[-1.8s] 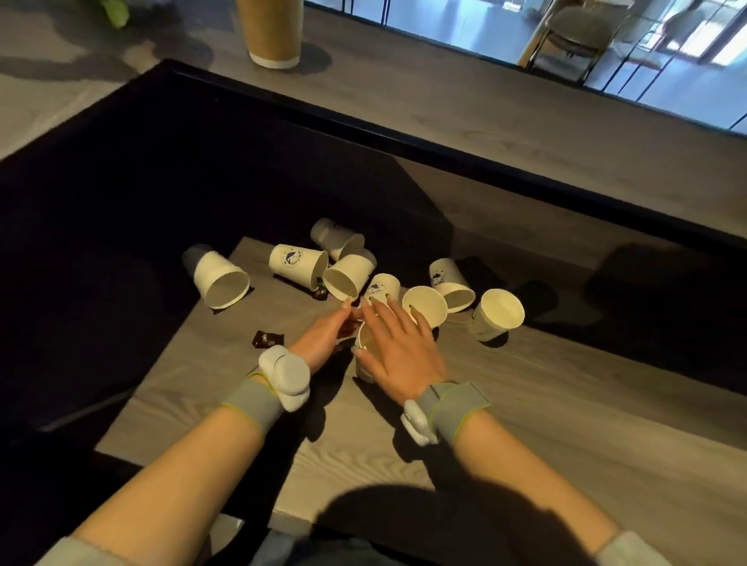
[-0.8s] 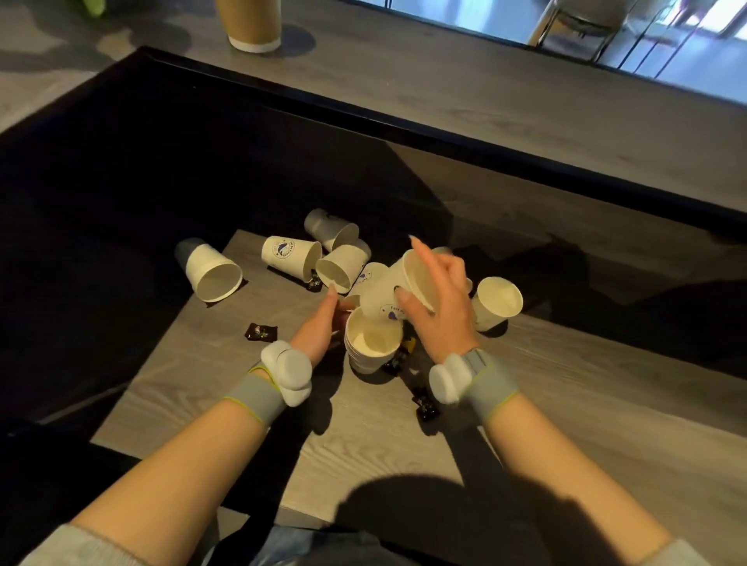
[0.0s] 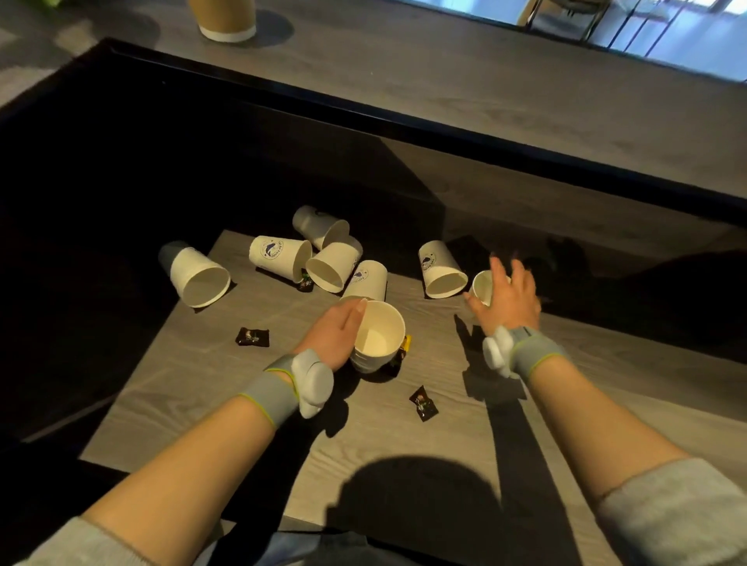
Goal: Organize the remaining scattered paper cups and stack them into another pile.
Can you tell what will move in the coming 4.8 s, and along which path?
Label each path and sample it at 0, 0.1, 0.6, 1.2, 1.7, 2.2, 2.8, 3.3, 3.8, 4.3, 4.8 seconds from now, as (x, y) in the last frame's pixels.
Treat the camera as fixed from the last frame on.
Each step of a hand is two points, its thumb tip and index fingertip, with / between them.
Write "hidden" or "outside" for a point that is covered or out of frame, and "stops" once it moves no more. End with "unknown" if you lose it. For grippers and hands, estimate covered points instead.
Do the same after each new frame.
stack of white paper cups: (377, 337) (378, 333) (379, 333) (348, 332) (294, 314) (287, 309) (271, 313) (271, 313) (319, 311) (324, 305) (324, 305)
white paper cup: (484, 287) (484, 288) (435, 284) hidden hidden hidden hidden hidden hidden hidden hidden
white paper cup: (195, 274) (195, 274) (195, 274) (195, 274) (195, 274) (205, 283) (278, 232) (309, 262) hidden hidden hidden
left hand: (364, 300)/(373, 299) (367, 295)/(376, 293) (350, 290)/(369, 300) (262, 293)/(252, 289) (224, 287)/(171, 235) (229, 287)/(198, 251) (256, 183)/(290, 206) (279, 203)/(317, 225) (304, 267)/(323, 269) (266, 233)/(288, 250) (303, 248)/(292, 230)
right hand: (468, 294)/(492, 258) (464, 299)/(482, 269) (425, 276)/(444, 234) (332, 316)/(347, 290) (279, 292)/(300, 270) (281, 290)/(304, 269) (307, 236)/(313, 210) (352, 238)/(325, 258) (349, 289)/(349, 274) (374, 262)/(384, 250) (340, 292)/(363, 257)

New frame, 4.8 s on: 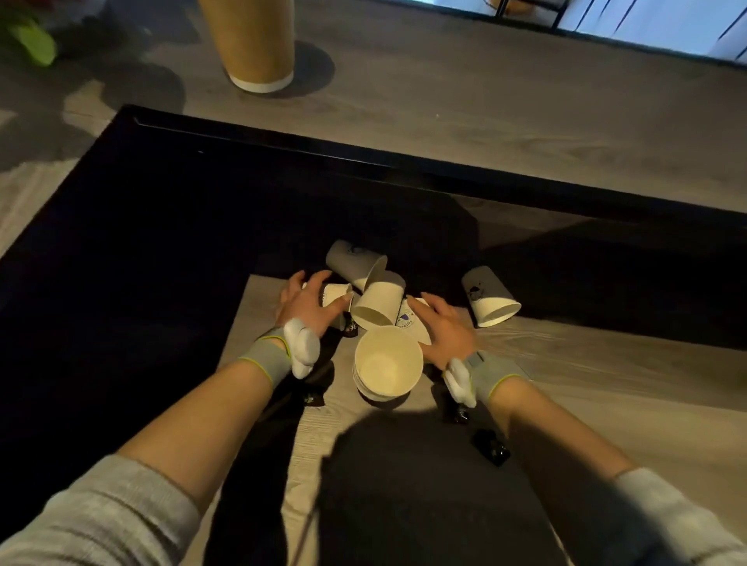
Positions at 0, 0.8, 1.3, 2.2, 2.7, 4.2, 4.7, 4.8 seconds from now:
stack of white paper cups: (388, 364) (388, 364) (388, 364) (412, 477) (411, 464) (362, 376) (355, 374) (355, 374)
white paper cup: (413, 320) (424, 294) (396, 333) (455, 379) (479, 410) hidden hidden hidden
white paper cup: (335, 299) (335, 299) (335, 299) (335, 299) (335, 299) (335, 299) (335, 299) (327, 312)
left hand: (348, 295)/(328, 272) (340, 273)/(346, 261) (373, 299)/(383, 288) (416, 482)/(429, 426) (433, 545)/(432, 444) (338, 346)/(357, 331) (317, 293)/(314, 288) (332, 302)/(313, 278)
right hand: (396, 341)/(410, 295) (448, 260)/(423, 273) (411, 289)/(391, 308) (484, 350)/(447, 355) (508, 380)/(479, 386) (378, 344)/(371, 315) (374, 312)/(385, 273) (371, 312)/(377, 279)

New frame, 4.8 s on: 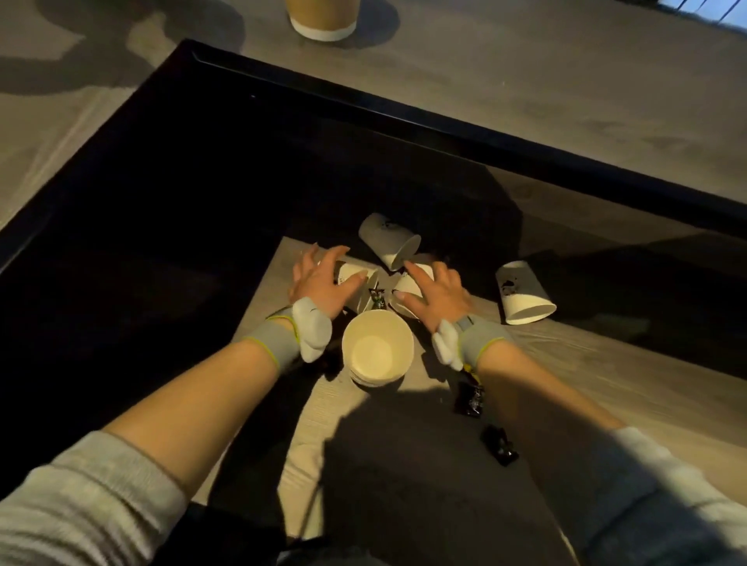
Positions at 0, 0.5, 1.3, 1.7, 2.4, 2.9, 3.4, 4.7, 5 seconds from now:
white paper cup: (411, 288) (444, 277) hidden hidden hidden hidden hidden hidden hidden
white paper cup: (355, 284) (343, 264) (289, 306) (314, 304) hidden hidden hidden hidden hidden
white paper cup: (524, 293) (524, 293) (524, 293) (524, 293) (524, 293) (524, 293) (502, 298) hidden hidden
white paper cup: (389, 240) (389, 240) (389, 240) (389, 240) (389, 240) (389, 240) (391, 247) (296, 292) (326, 280)
left hand: (361, 274)/(345, 248) (345, 254)/(331, 248) (251, 283)/(283, 271) (268, 277)/(305, 264) (362, 308)/(389, 302) (405, 258)/(368, 245) (404, 273)/(390, 224) (265, 262)/(282, 264) (282, 251)/(307, 242)
right hand: (398, 291)/(409, 259) (469, 247)/(449, 250) (379, 318)/(379, 273) (389, 313)/(385, 269) (412, 315)/(402, 286) (500, 295)/(537, 298) (487, 310)/(514, 300) (350, 358)/(358, 293) (384, 321)/(397, 249)

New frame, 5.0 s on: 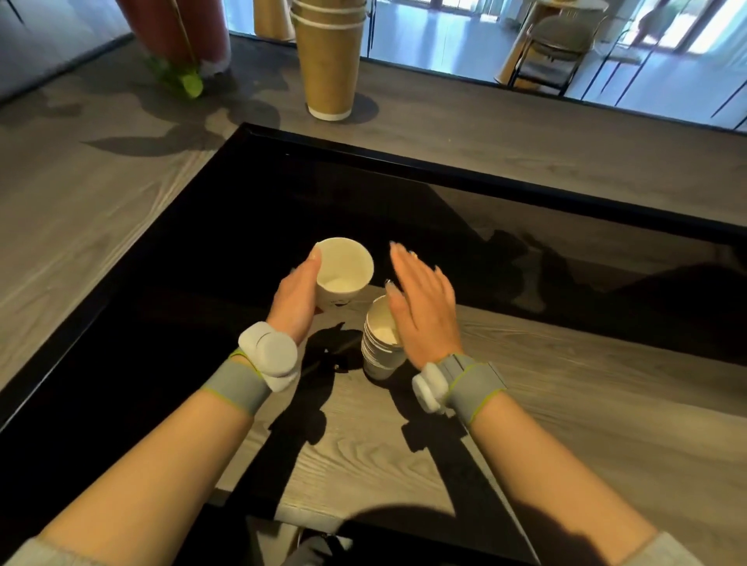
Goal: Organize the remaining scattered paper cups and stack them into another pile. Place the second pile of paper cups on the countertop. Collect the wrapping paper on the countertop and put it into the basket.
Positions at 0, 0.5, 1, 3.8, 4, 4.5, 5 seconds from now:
stack of white paper cups: (382, 340) (382, 340) (390, 340) (420, 67) (420, 67) (420, 67) hidden
white paper cup: (342, 271) (394, 293) hidden hidden hidden hidden hidden
left hand: (314, 246)/(326, 248) (367, 252)/(397, 269) (378, 306)/(394, 298) outside (367, 42)/(375, 46) (290, 322)/(287, 324) (340, 362)/(322, 334)
right hand: (390, 281)/(392, 241) (419, 275)/(426, 239) (414, 316)/(405, 294) outside/(476, 0) (523, 77)/(487, 91) (496, 351)/(490, 353) (474, 414)/(506, 394)

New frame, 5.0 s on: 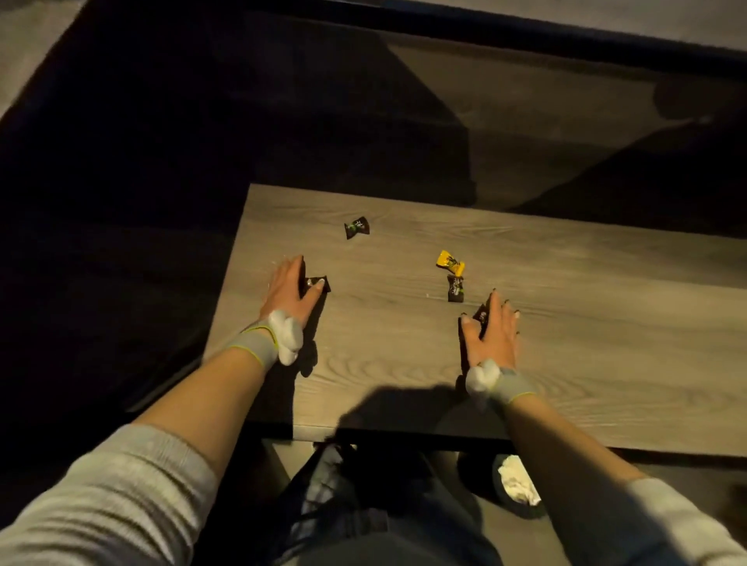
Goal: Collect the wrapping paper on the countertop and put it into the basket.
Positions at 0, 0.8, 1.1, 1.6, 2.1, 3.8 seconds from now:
black candy wrapper: (356, 228) (356, 228) (368, 226) (389, 221) (414, 216) hidden
left hand: (321, 281)/(297, 254) (372, 238)/(373, 216) (371, 235)/(367, 228) (375, 223)/(364, 238) (414, 209)/(411, 221) outside
right hand: (465, 316)/(497, 292) (414, 260)/(426, 244) (413, 258)/(419, 253) (424, 249)/(435, 266) (494, 219)/(500, 234) outside

